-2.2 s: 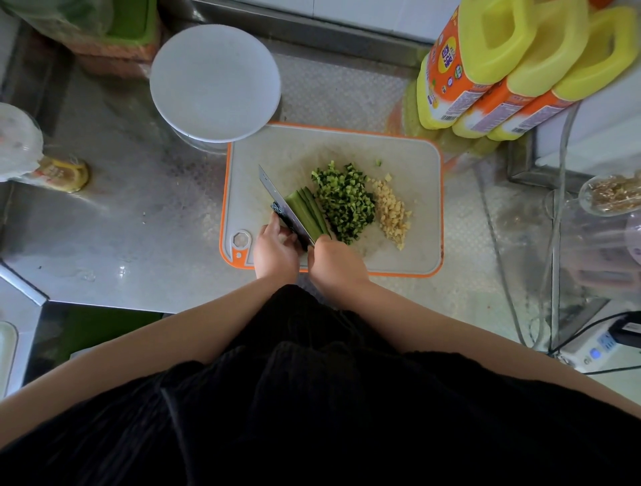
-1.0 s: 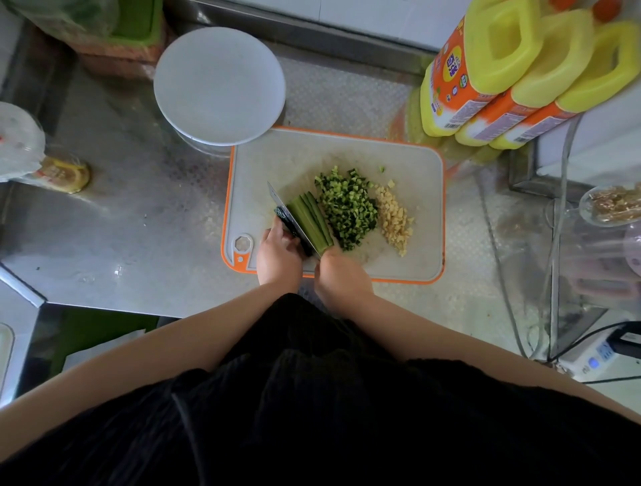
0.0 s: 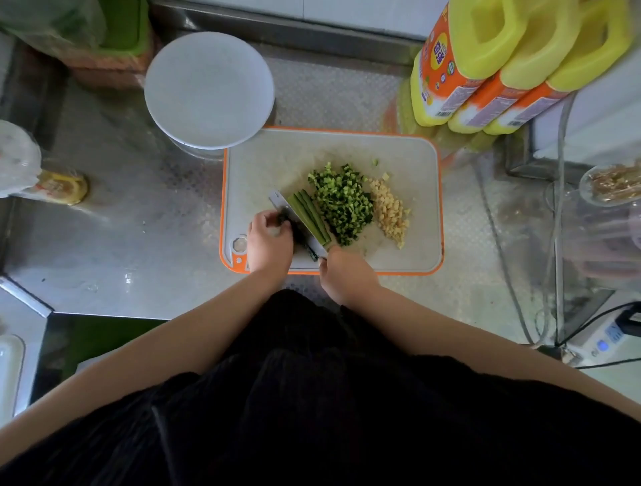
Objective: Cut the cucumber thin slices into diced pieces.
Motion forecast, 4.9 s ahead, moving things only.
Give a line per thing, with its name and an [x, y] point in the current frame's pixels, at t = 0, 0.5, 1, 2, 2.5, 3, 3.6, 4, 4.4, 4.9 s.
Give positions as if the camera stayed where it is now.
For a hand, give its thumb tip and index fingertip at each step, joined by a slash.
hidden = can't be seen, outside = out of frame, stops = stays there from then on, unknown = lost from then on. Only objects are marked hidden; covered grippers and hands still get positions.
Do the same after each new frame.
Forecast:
steel cleaver: [298, 224] [298, 230] [299, 219] [295, 210] [309, 212] [309, 215] [318, 218] [318, 219] [319, 219] [309, 210]
left hand: [286, 221]/[280, 213] [282, 222]/[280, 212] [272, 223]/[270, 215] [281, 216]/[272, 206] [275, 222]/[271, 205] [276, 215]/[280, 201] [276, 220]/[288, 208] [284, 227]/[279, 211] [287, 228]/[276, 207] [285, 233]/[275, 205]
right hand: [324, 258]/[328, 257] [314, 265]/[315, 232] [324, 250]/[330, 252] [319, 248]/[325, 251] [328, 247]/[340, 260] [329, 252]/[333, 254] [333, 251]/[340, 260] [334, 251]/[341, 261] [330, 251]/[342, 263] [317, 241]/[326, 248]

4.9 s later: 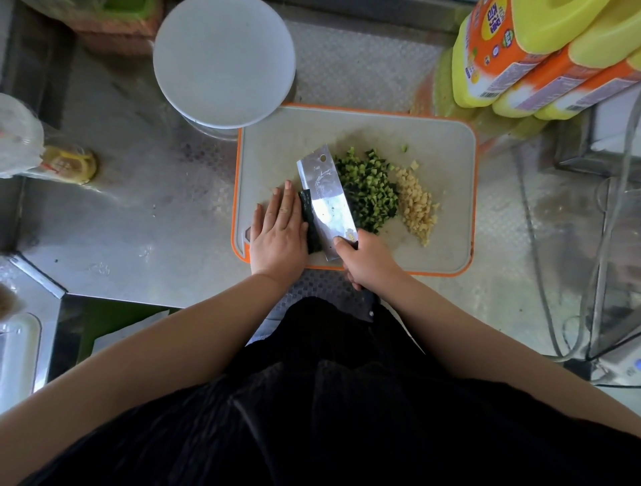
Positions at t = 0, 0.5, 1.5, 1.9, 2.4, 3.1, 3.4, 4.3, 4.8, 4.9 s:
steel cleaver: [327, 201] [310, 190] [297, 196] [293, 199] [297, 192] [302, 190] [296, 194] [297, 201] [303, 208] [304, 205]
left hand: [300, 223]/[290, 193] [300, 225]/[309, 212] [293, 229]/[294, 203] [297, 232]/[306, 223] [297, 226]/[302, 209] [300, 226]/[311, 229] [295, 228]/[304, 234] [293, 218]/[290, 212] [289, 221]/[288, 214] [282, 224]/[281, 215]
right hand: [334, 235]/[343, 243] [332, 236]/[342, 245] [330, 244]/[333, 249] [331, 250]/[329, 245] [326, 237]/[329, 244] [323, 233]/[332, 244] [324, 242]/[327, 245] [330, 248]/[329, 248] [334, 251]/[336, 253] [333, 250]/[336, 251]

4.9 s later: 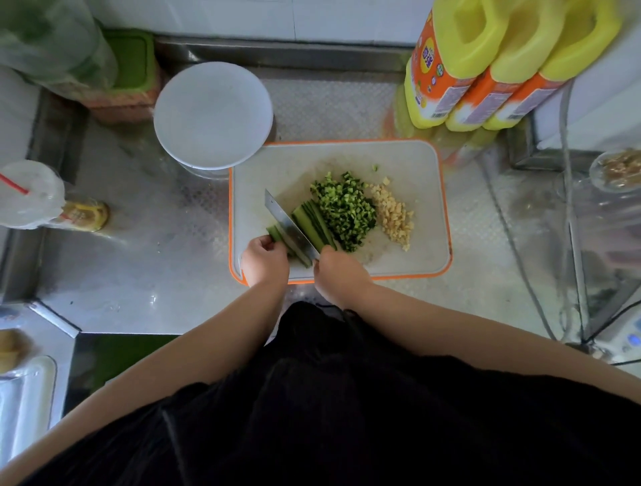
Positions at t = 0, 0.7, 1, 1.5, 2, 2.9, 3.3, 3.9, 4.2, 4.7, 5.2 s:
steel cleaver: [291, 225] [336, 194] [346, 192] [348, 202] [343, 204] [309, 214] [348, 179] [358, 178] [354, 181] [319, 208] [306, 230]
cucumber piece with dark skin: [289, 246] [311, 239] [315, 244] [316, 245] [315, 244] [303, 255] [299, 249] stops
stack of pale green cucumber slices: [317, 225] [317, 225] [317, 225] [317, 225] [317, 225] [317, 225] [318, 235] [318, 237] [310, 237] [268, 183] [266, 187]
left hand: [274, 245]/[273, 238] [289, 240]/[288, 224] [292, 249]/[309, 225] [286, 258]/[304, 231] [292, 250]/[298, 234] [289, 264]/[296, 246] [300, 241]/[304, 215] [304, 233]/[319, 207] [300, 234]/[308, 215] [272, 202]/[264, 190] [297, 247]/[293, 245]
right hand: [322, 262]/[325, 264] [351, 235]/[363, 249] [360, 234]/[369, 247] [362, 243]/[377, 257] [361, 246]/[374, 260] [331, 246]/[346, 257] [359, 224]/[367, 238] [369, 224]/[380, 241] [366, 227]/[378, 243] [344, 239]/[360, 251] [335, 253]/[350, 262]

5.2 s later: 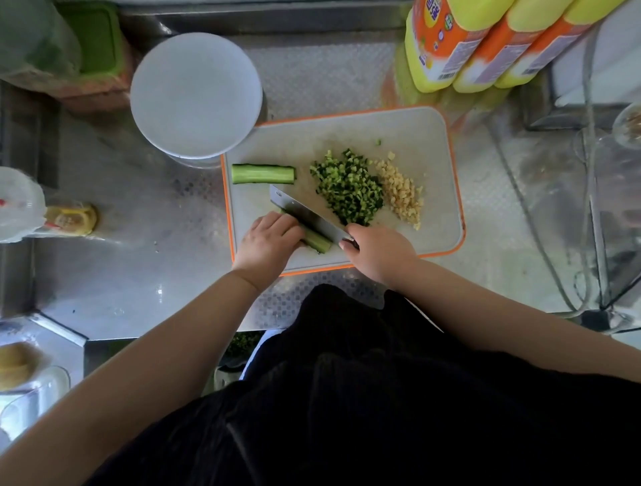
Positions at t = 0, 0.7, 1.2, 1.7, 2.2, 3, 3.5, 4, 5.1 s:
steel cleaver: [311, 217] [308, 220] [306, 221] [304, 210] [298, 218] [299, 209] [297, 218] [301, 212] [297, 211]
left hand: [302, 235]/[297, 234] [309, 240]/[307, 238] [307, 239]/[305, 239] [307, 238]/[305, 238] [302, 237]/[301, 238] [298, 238]/[296, 235] [298, 235]/[296, 235] [296, 236]/[296, 236] [280, 235]/[282, 233]
right hand: [343, 239]/[359, 247] [343, 241]/[354, 244] [341, 242]/[356, 248] [334, 236]/[351, 245] [335, 238]/[351, 247] [332, 234]/[353, 245] [332, 240]/[350, 251] [328, 237]/[349, 249] [326, 236]/[346, 248]

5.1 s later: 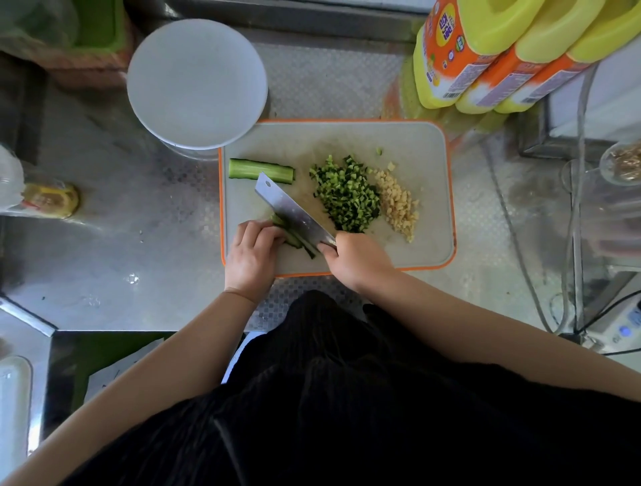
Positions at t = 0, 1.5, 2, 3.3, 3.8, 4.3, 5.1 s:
steel cleaver: [294, 213] [287, 219] [283, 212] [304, 236] [300, 257] [297, 246] [345, 180]
cucumber piece with dark skin: [291, 235] [293, 230] [289, 237] [300, 233] [306, 233] [300, 226] [303, 241]
left hand: [273, 236]/[276, 234] [276, 237]/[276, 235] [275, 237]/[278, 235] [248, 215]/[253, 204] [290, 240]/[294, 247] [284, 196]/[301, 198] [308, 248]/[312, 226]
right hand: [322, 241]/[341, 256] [317, 248]/[333, 260] [310, 244]/[323, 252] [324, 253]/[341, 247] [317, 274]/[328, 255] [326, 270]/[338, 261] [368, 228]/[380, 232]

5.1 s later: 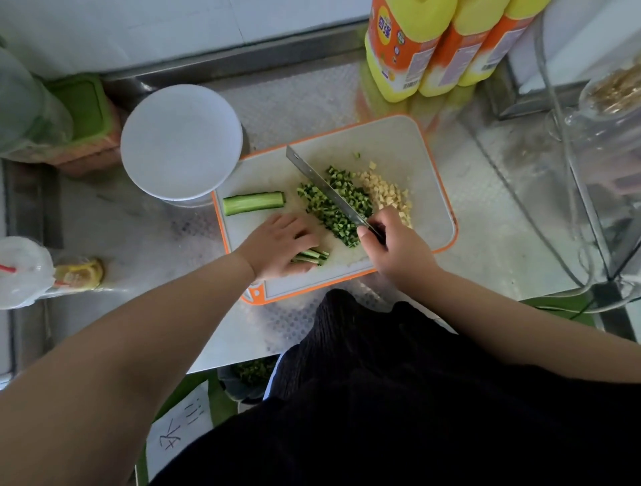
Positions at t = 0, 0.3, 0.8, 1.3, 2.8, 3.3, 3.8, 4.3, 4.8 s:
steel cleaver: [327, 189] [316, 195] [311, 203] [314, 224] [308, 233] [302, 230] [302, 225] [295, 240] [296, 233]
cucumber piece with dark skin: [306, 256] [308, 248] [301, 247] [302, 245] [301, 238] [300, 238] [299, 244] [298, 254] [291, 256]
left hand: [312, 261]/[312, 240] [315, 250]/[299, 241] [313, 264]/[290, 237] [305, 253]/[290, 240] [302, 246]/[297, 248] [301, 249]/[297, 247] [298, 246]/[295, 248] [296, 250]/[293, 252] [296, 257]/[291, 255]
right hand: [360, 228]/[372, 229] [351, 233]/[364, 233] [348, 238]/[361, 239] [350, 251]/[363, 255] [347, 254]/[359, 261] [347, 251]/[362, 258] [338, 247]/[353, 254] [335, 256]/[348, 262] [332, 252]/[350, 260]

